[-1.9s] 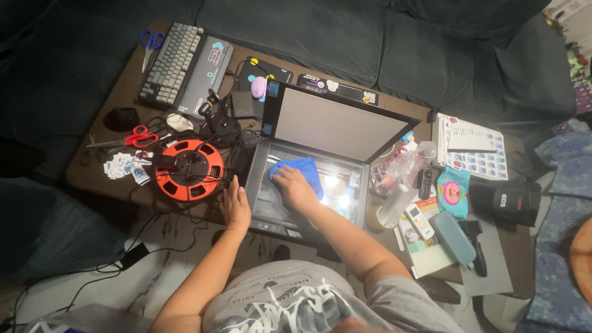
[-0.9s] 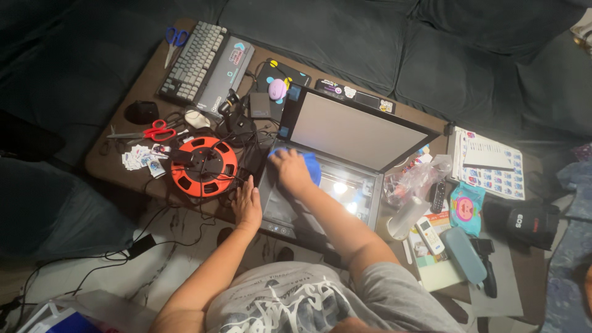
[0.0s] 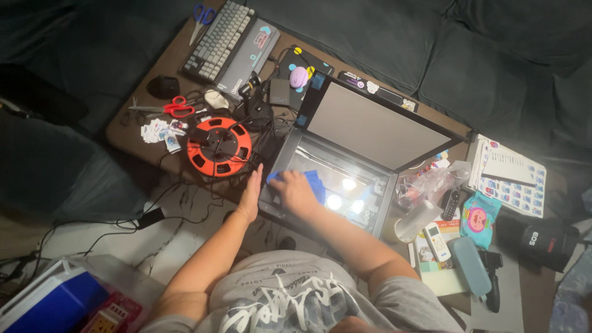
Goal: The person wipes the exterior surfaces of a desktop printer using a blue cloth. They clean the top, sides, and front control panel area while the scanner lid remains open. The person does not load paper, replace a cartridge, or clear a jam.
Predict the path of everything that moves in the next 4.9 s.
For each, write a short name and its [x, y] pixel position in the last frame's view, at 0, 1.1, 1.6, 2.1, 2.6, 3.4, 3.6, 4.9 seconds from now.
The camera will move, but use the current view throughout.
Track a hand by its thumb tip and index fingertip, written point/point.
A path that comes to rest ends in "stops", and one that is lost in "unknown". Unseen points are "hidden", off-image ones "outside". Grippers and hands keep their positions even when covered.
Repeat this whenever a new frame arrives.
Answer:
blue cloth: [305, 185] [317, 232] [332, 242] [323, 234] [323, 231] [321, 231] [324, 229] [371, 234]
left hand: [253, 173]/[263, 166] [266, 185]/[268, 173] [264, 181]/[267, 168] [261, 177]/[265, 168] [260, 176]/[264, 166] [260, 175]/[263, 165] [258, 172]/[261, 163] [258, 180]/[261, 175]
right hand: [283, 194]/[271, 180] [293, 241]/[285, 225] [311, 245]/[314, 224] [310, 245]/[316, 229] [312, 241]/[319, 225] [311, 243]/[317, 228] [315, 245]/[319, 227] [367, 245]/[370, 225]

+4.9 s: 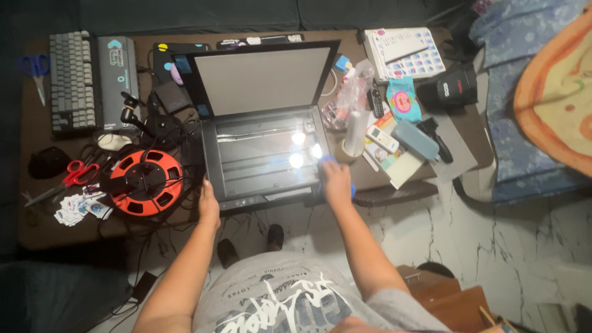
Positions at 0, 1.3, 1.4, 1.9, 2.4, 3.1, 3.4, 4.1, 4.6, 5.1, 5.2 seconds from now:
blue cloth: [328, 170] [335, 166] [332, 158] [329, 166] [323, 143] [319, 147] [320, 142] [325, 142] [325, 129] [318, 146] [320, 155]
left hand: [205, 181]/[207, 175] [202, 151]/[198, 144] [203, 155]/[199, 147] [316, 164]/[310, 148] [351, 171]/[351, 156] [325, 163]/[319, 150] [305, 164]/[293, 150] stops
right hand: [330, 181]/[323, 164] [334, 149]/[329, 144] [332, 143]/[327, 138] [331, 155]/[324, 148] [325, 133]/[320, 125] [319, 132]/[314, 127] [321, 131]/[318, 123] [326, 129]/[324, 120] [329, 128]/[326, 118] [317, 130]/[314, 124] [317, 138]/[313, 132]

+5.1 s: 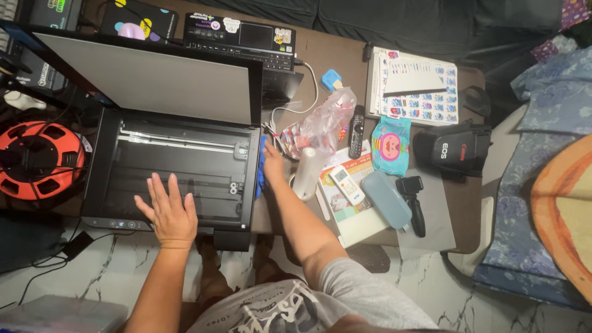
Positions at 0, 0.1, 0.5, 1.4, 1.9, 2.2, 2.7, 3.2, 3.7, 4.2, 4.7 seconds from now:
blue cloth: [261, 167] [261, 178] [262, 169] [255, 196] [251, 227] [251, 202] [247, 210] [247, 200] [249, 198] stops
left hand: [191, 195]/[172, 175] [190, 195]/[172, 175] [189, 197]/[172, 177] [189, 196]/[172, 175] [189, 199]/[175, 178] [209, 215]/[206, 194] [221, 224]/[224, 202] [219, 222]/[221, 201] [219, 222]/[219, 201] [219, 222]/[219, 201] [206, 228]/[207, 208]
right hand: [263, 149]/[264, 140] [262, 157]/[263, 148] [263, 150]/[263, 143] [257, 185]/[259, 174] [252, 215]/[254, 203] [252, 191]/[255, 181] [248, 196]/[251, 186] [249, 185]/[250, 176] [252, 180]/[253, 173] [251, 178]/[254, 170] [253, 188]/[256, 179]

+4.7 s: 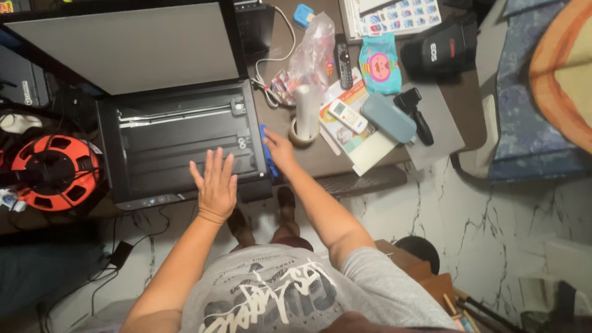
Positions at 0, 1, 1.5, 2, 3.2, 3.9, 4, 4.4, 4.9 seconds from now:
blue cloth: [268, 153] [241, 200] [239, 190] [234, 190] [243, 182] [231, 181] [234, 184] [252, 181] [273, 186]
left hand: [234, 178]/[229, 158] [97, 162]/[80, 138] [167, 207]/[176, 186] [166, 199]/[169, 175] [169, 195]/[174, 171] [169, 194]/[175, 171] unknown
right hand: [266, 142]/[266, 134] [233, 211]/[225, 196] [261, 182]/[270, 176] [250, 184]/[260, 177] [264, 177]/[274, 171] [248, 175]/[251, 169] [248, 174]/[248, 170] [267, 176]/[276, 169] [278, 176]/[277, 164]

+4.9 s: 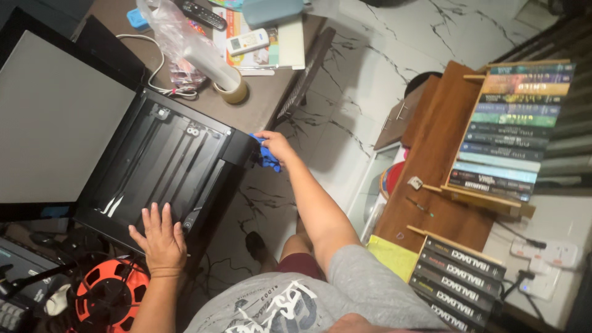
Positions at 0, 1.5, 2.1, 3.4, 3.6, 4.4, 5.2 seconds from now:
blue cloth: [266, 155] [232, 180] [230, 199] [211, 186] [223, 193] [196, 216] [180, 252]
left hand: [179, 223]/[165, 205] [177, 226]/[166, 207] [177, 229]/[165, 210] [169, 223]/[161, 204] [167, 221]/[160, 202] [160, 219]/[155, 199] [154, 219]/[148, 198]
right hand: [263, 144]/[254, 137] [233, 172]/[239, 160] [232, 183]/[240, 171] [218, 184]/[216, 169] [213, 198]/[204, 183] [199, 220]/[188, 206] [174, 262]/[161, 250]

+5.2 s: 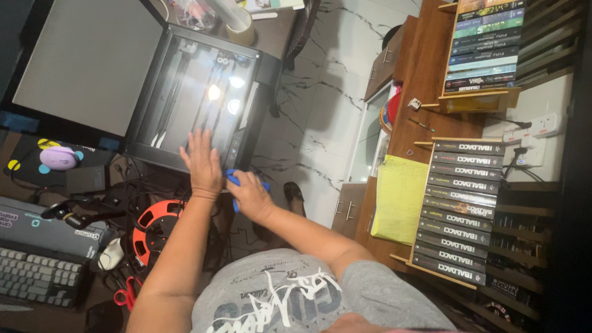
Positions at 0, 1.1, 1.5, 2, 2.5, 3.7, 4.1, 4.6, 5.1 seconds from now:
blue cloth: [242, 185] [288, 147] [272, 173] [265, 176] [285, 177] [318, 186] [324, 184] [303, 154] [292, 152]
gray printer output tray: hidden hidden hidden hidden [279, 141] [296, 148] [296, 150] [301, 142] [301, 142]
right hand: [238, 196]/[225, 185] [265, 156]/[264, 155] [266, 152]/[267, 150] [263, 151]/[260, 152] [279, 153]/[280, 157] [312, 161]/[311, 164] [321, 160]/[318, 159] [274, 162]/[276, 149] [278, 167]/[280, 164]

